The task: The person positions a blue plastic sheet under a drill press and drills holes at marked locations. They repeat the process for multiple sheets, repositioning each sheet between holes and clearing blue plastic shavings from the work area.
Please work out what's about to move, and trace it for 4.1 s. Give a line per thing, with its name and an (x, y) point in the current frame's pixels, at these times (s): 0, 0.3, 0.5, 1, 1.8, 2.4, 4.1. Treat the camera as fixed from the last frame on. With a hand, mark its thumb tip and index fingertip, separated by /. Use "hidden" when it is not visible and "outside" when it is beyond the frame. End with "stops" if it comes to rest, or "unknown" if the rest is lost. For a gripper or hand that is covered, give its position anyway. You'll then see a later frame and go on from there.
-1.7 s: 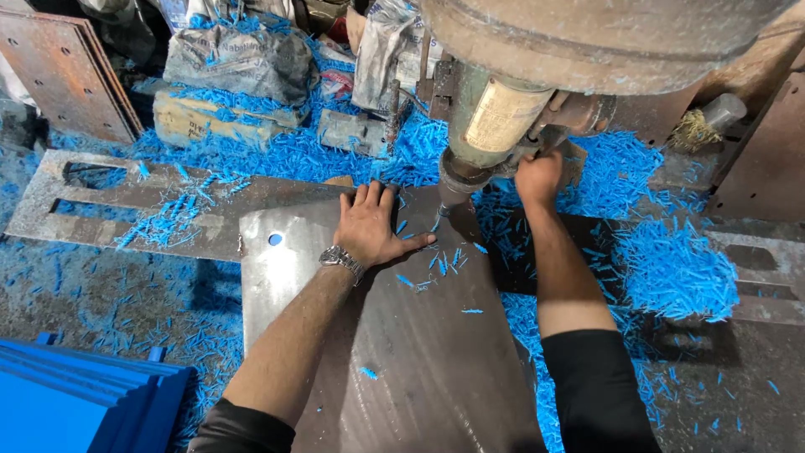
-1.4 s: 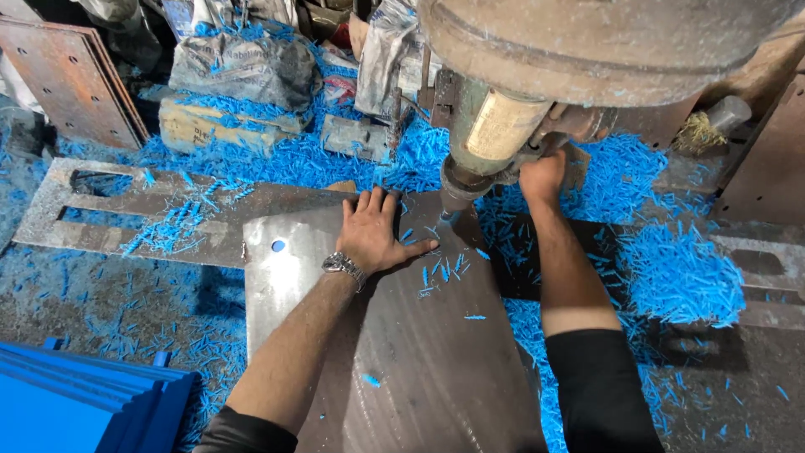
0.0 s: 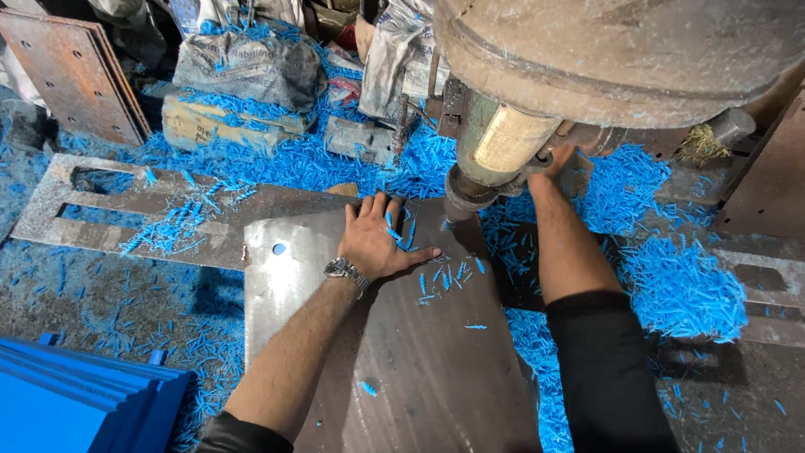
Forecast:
metal template plate stacked on blue plastic sheets: (387, 345) (388, 348) (386, 347) (385, 347) (384, 356) (378, 402) (288, 400)
drill press feed lever: (558, 148) (562, 152) (563, 149) (572, 141) (663, 171) (685, 110) (685, 110)
left hand: (433, 257)/(397, 203) (436, 260)/(399, 211) (434, 258)/(399, 207) (434, 254)/(396, 201) (433, 257)/(392, 199) (466, 295)/(417, 234) outside
right hand: (552, 126)/(561, 121) (577, 132)/(559, 107) (582, 130)/(566, 106) (522, 141)/(529, 137) outside/(764, 197) (619, 348)/(569, 342) (466, 351)/(494, 340)

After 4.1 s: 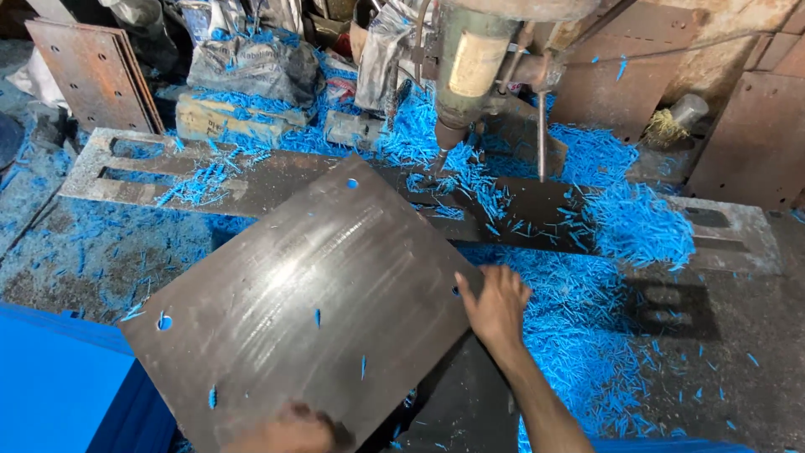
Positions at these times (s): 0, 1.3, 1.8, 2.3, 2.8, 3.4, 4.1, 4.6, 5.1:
metal template plate stacked on blue plastic sheets: (302, 315) (350, 313) (361, 295) stops
drill press feed lever: (601, 25) (601, 25) (601, 25) (601, 25) (601, 25) (601, 25) (601, 25) (650, 26) (589, 144)
left hand: (313, 431)/(310, 431) (208, 302)/(207, 300) (224, 282)/(227, 282) (224, 280)/(227, 280) (315, 236)/(291, 200) (438, 208)/(396, 166) stops
right hand: (458, 280)/(483, 273) (497, 394)/(527, 355) (509, 363)/(539, 325) (510, 359)/(539, 321) (512, 362)/(538, 322) (519, 363)/(541, 321) (525, 361)/(548, 311) outside/(703, 23) (602, 182)/(603, 164)

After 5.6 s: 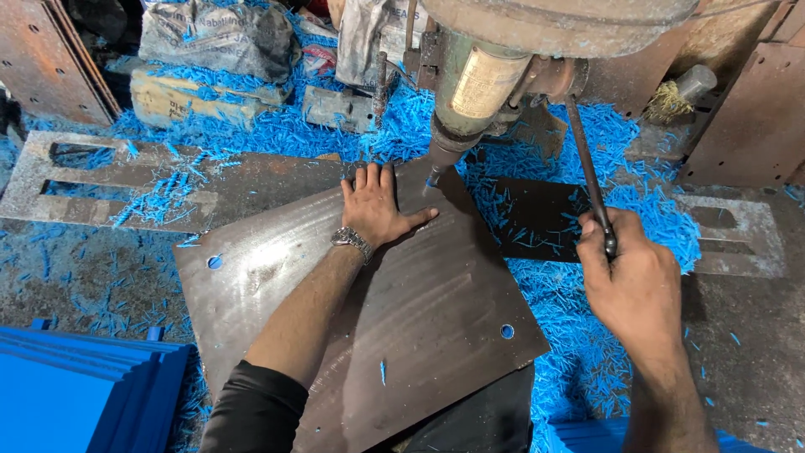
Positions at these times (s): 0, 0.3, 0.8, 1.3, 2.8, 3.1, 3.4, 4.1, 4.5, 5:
drill press feed lever: (589, 170) (586, 171) (578, 172) (573, 170) (561, 157) (563, 149) (561, 150) (549, 143) (548, 147) (543, 138)
right hand: (592, 232)/(596, 223) (586, 231)/(593, 223) (579, 225)/(576, 225) (572, 226)/(568, 227) (545, 198)/(558, 216) (549, 177)/(544, 210) (542, 177)/(538, 206) (531, 170)/(524, 197) (532, 167)/(523, 198) (524, 161)/(516, 191)

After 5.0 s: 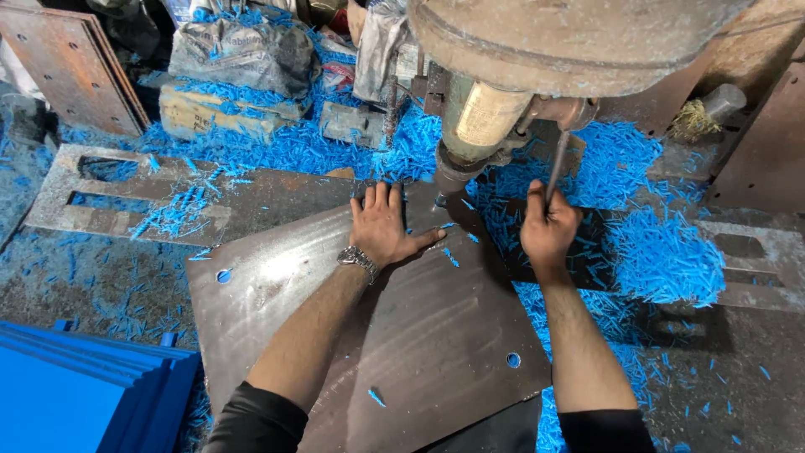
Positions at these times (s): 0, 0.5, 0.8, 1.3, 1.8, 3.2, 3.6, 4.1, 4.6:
drill press feed lever: (557, 164) (557, 163) (553, 162) (551, 160) (546, 149) (542, 145) (545, 140) (542, 145) (546, 148)
right hand: (537, 186)/(527, 217) (538, 181)/(528, 213) (534, 180)/(527, 210) (524, 168)/(530, 200) (523, 167)/(521, 186) (527, 152)/(519, 160) (518, 141)/(523, 141) (533, 125)/(530, 128) (548, 122)/(542, 113)

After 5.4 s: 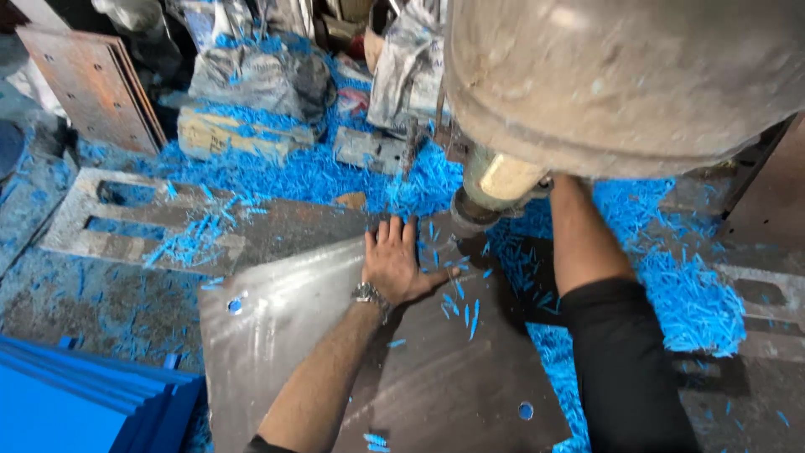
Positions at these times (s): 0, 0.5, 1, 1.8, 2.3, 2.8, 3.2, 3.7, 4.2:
metal template plate stacked on blue plastic sheets: (377, 361) (371, 361) (369, 384) (355, 438) (361, 406) (312, 381) (303, 401) (324, 414) (381, 383)
drill press feed lever: (581, 210) (616, 258) (741, 213) stops
left hand: (456, 272)/(411, 220) (455, 275)/(407, 220) (461, 299)/(411, 238) outside outside outside/(148, 401) (144, 400)/(149, 390) (200, 379)/(195, 365) (260, 356)/(256, 337)
right hand: (546, 149)/(561, 166) (639, 309)/(623, 311) (787, 260)/(704, 219) (544, 338)/(547, 328) (485, 272)/(494, 256) (476, 341)/(501, 324) outside unknown

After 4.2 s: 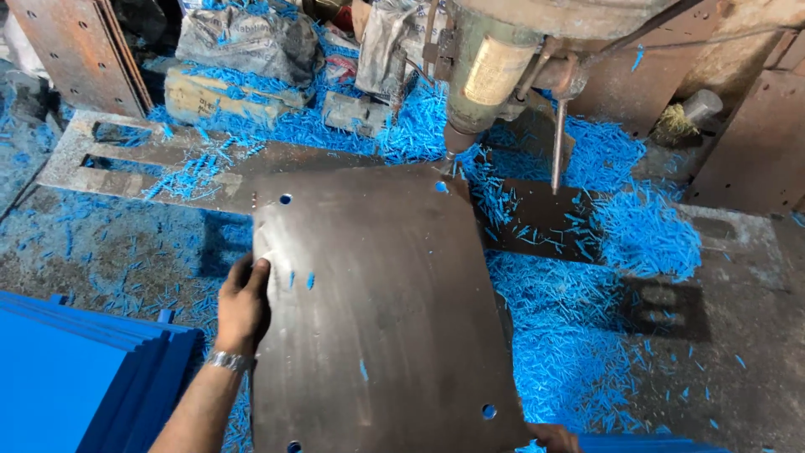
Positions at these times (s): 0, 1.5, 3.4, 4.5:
drill press feed lever: (642, 30) (642, 30) (677, 12) (572, 119)
left hand: (263, 267)/(257, 258) (515, 246)/(500, 213) (430, 201)/(390, 160) (432, 202)/(390, 160)
right hand: (519, 447)/(531, 427) (526, 418)/(532, 414) outside/(735, 28) (600, 202)/(601, 191)

